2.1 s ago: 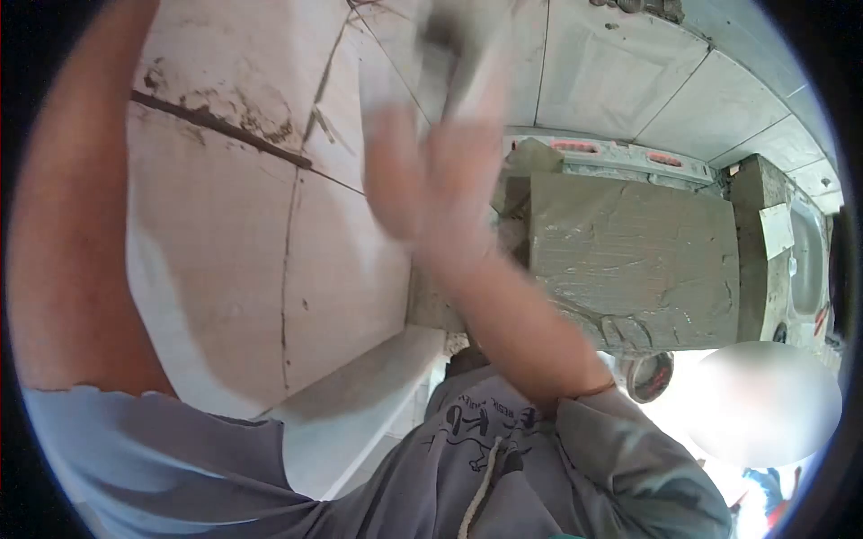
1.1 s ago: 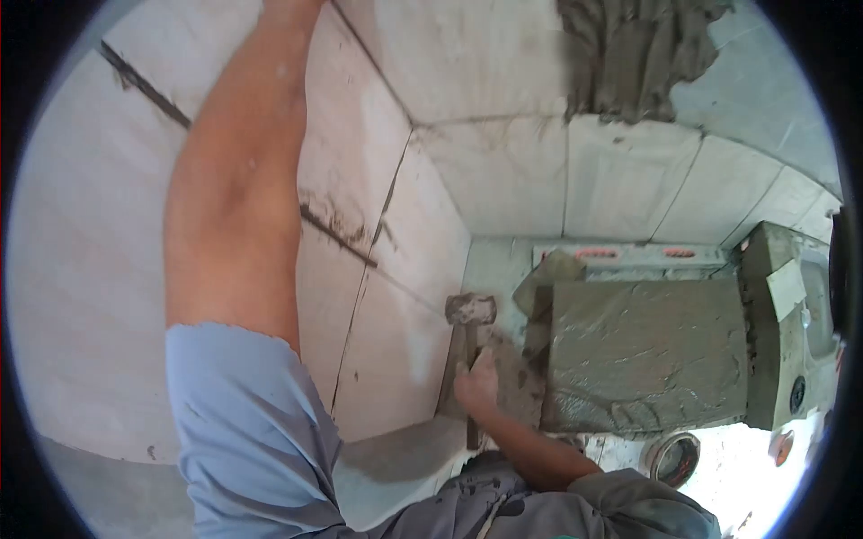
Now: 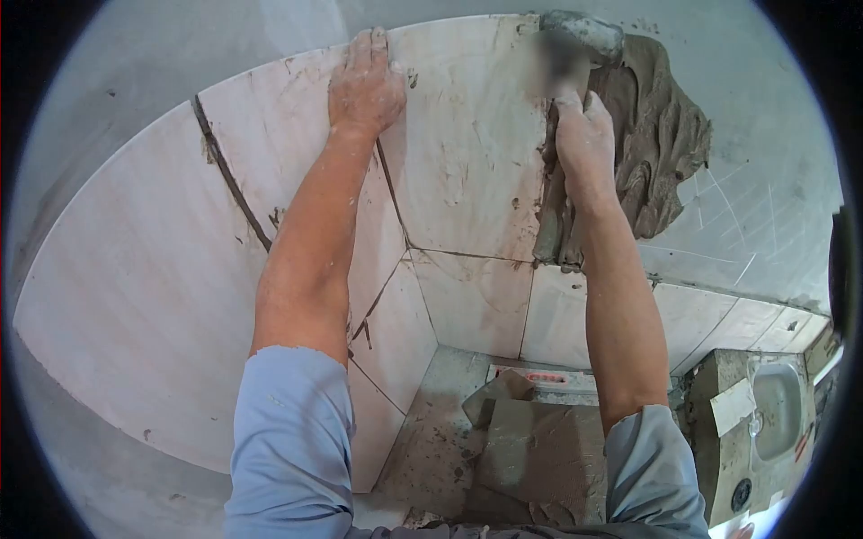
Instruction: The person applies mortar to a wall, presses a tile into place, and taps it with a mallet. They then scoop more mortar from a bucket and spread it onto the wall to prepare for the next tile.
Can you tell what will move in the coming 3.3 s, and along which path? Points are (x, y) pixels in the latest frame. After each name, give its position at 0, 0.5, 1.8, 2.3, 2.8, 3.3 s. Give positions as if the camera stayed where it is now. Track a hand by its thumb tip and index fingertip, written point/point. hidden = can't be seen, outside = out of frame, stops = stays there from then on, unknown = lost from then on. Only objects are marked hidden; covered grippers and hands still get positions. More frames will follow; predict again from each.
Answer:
rubber mallet: (574, 65) (600, 70) (589, 219) (587, 231) (583, 65) (552, 49)
right hand: (565, 84)/(565, 99) (587, 93)/(582, 106) (597, 94)/(592, 97) (598, 95)/(588, 102) (586, 90)/(588, 103) (557, 89)/(567, 102)

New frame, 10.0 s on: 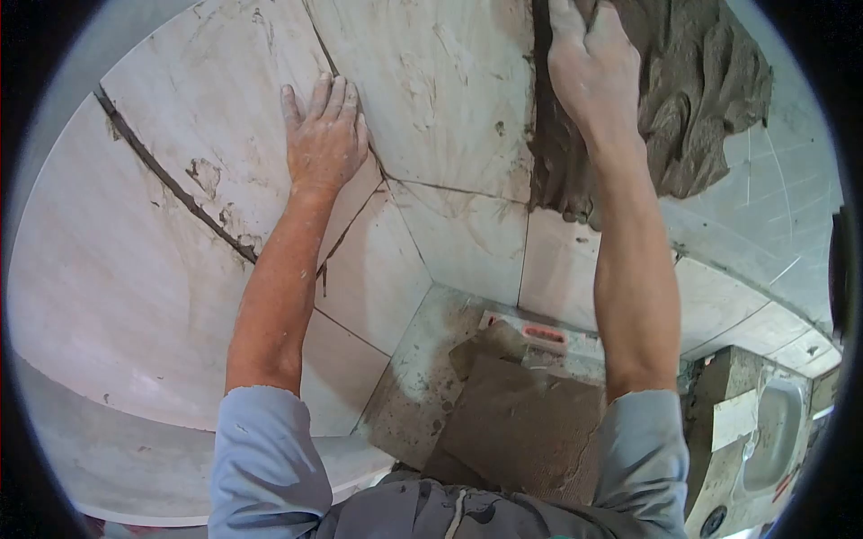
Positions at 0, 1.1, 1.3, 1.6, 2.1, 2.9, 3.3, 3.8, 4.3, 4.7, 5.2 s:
rubber mallet: (584, 11) (440, 339) (423, 374) (395, 394) (398, 361) (407, 373) stops
left hand: (352, 114)/(347, 85) (365, 122)/(358, 98) (366, 131)/(361, 107) (395, 222)/(392, 197) (342, 412)/(352, 390) (361, 436)/(366, 421) (366, 429)/(371, 417) (362, 417)/(368, 410) (378, 416)/(381, 411) (410, 438)/(418, 431) (434, 505)/(431, 497)
right hand: (566, 0)/(585, 6) (436, 391)/(462, 382) (420, 427)/(445, 418) (385, 442)/(406, 432) (374, 406)/(396, 392) (369, 350)/(388, 329) (348, 377)/(366, 363) (359, 409)/(376, 397) (367, 442)/(384, 428) (426, 517)/(440, 500) outside

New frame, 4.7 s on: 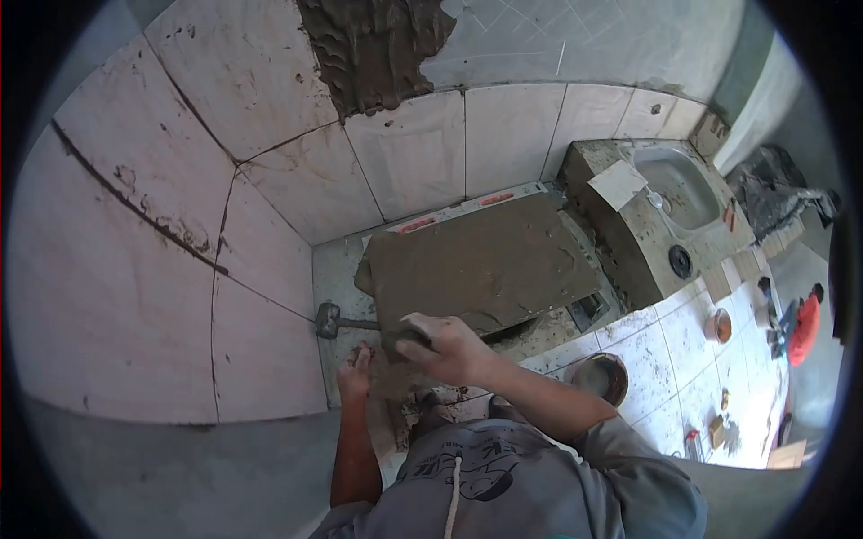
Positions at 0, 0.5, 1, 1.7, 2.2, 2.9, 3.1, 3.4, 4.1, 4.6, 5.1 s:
mortar-coated tile: (479, 269) (479, 269) (479, 269) (482, 275) (487, 259) (632, 217) (641, 219) (640, 224) (632, 231) (643, 215) (643, 215)
wooden-handled mortar trowel: hidden hidden hidden hidden hidden (516, 285) (516, 285) (516, 285) (516, 285) (516, 285) (492, 292)
left hand: (363, 349)/(368, 346) (434, 405)/(428, 406) (389, 390)/(394, 388) (350, 279)/(361, 287) (341, 257)/(358, 275) (577, 160)/(559, 184) (590, 161)/(574, 180) (591, 163)/(567, 183) (569, 179)/(556, 191) (498, 291)/(468, 277) (410, 346)/(394, 346)
right hand: (402, 351)/(402, 331) (552, 376)/(555, 376) (615, 260)/(610, 274) (573, 212)/(574, 237) (581, 201)/(581, 229) (701, 183)/(691, 204) (704, 193)/(698, 215) (706, 203)/(696, 222) (708, 195)/(708, 200) (608, 208)/(607, 195) (511, 292)/(507, 287)

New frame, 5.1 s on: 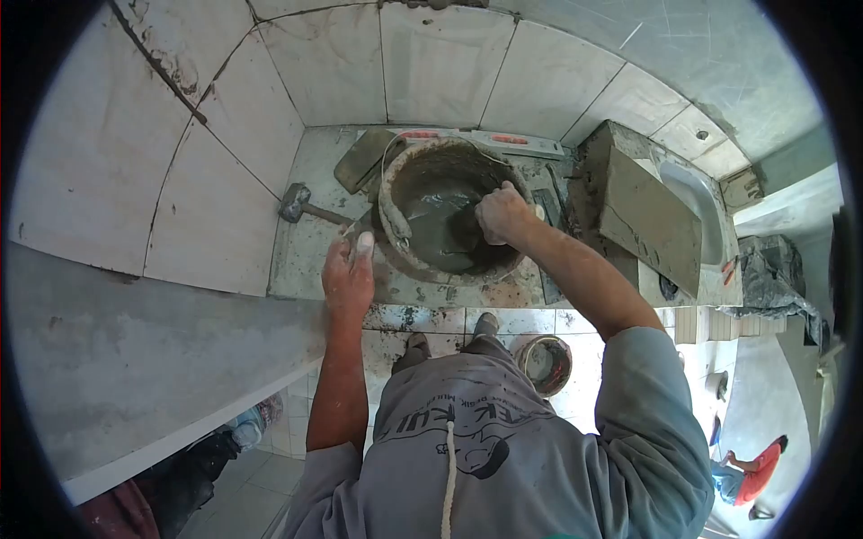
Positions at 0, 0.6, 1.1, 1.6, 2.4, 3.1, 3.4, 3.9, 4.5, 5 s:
wooden-handled mortar trowel: (472, 224) (515, 228) (559, 274) (526, 245) (545, 303) (557, 200) (559, 230) (503, 263) (515, 215) (484, 256)
left hand: (365, 245)/(349, 242) (410, 205)/(363, 200) (402, 204)/(363, 201) (395, 205)/(349, 213) (392, 201)/(345, 210) (399, 207)/(354, 215) (402, 203)/(362, 205) (400, 204)/(365, 212) (400, 207)/(364, 203) (401, 207)/(364, 204)
right hand: (491, 230)/(489, 225) (558, 269)/(570, 255) (608, 315)/(608, 302) (538, 302)/(536, 294) (565, 348)/(566, 341) (609, 232)/(606, 221) (609, 268)/(607, 260) (542, 310)/(552, 314) (572, 212)/(577, 206) (521, 294)/(532, 292)

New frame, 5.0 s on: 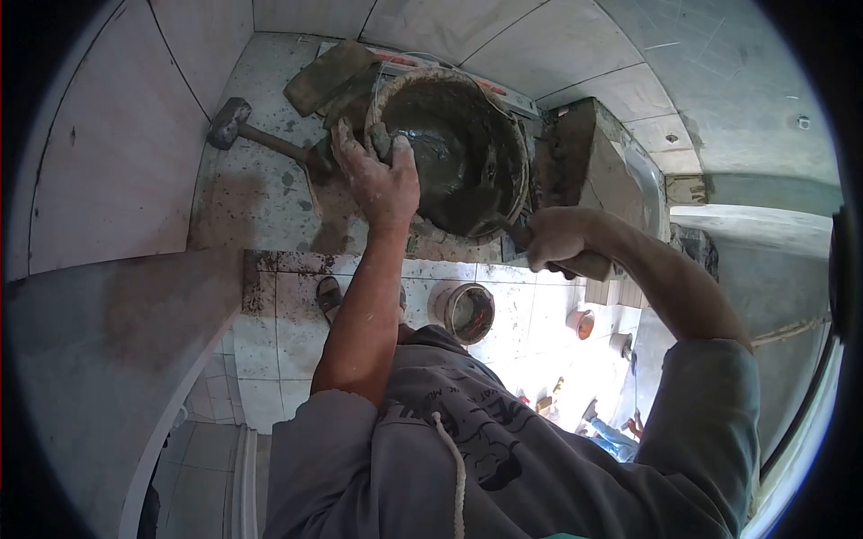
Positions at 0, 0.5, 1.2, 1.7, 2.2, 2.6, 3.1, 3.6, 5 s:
wooden-handled mortar trowel: (492, 218) (510, 160) (539, 206) (538, 235) (525, 198) (542, 201) (574, 132) outside outside
left hand: (398, 143)/(343, 132) (400, 140)/(345, 135) (407, 136)/(348, 137) (399, 135)/(343, 131) (387, 137)/(338, 145) (371, 163)/(329, 154) (277, 188)/(260, 186) (266, 265)/(250, 264) (256, 200)/(252, 200)
right hand: (539, 269)/(546, 267) (575, 209)/(582, 193) (602, 245)/(601, 232) (554, 286)/(550, 276) (529, 277)/(526, 253) (545, 270)/(555, 261) (611, 205)/(622, 182) outside outside

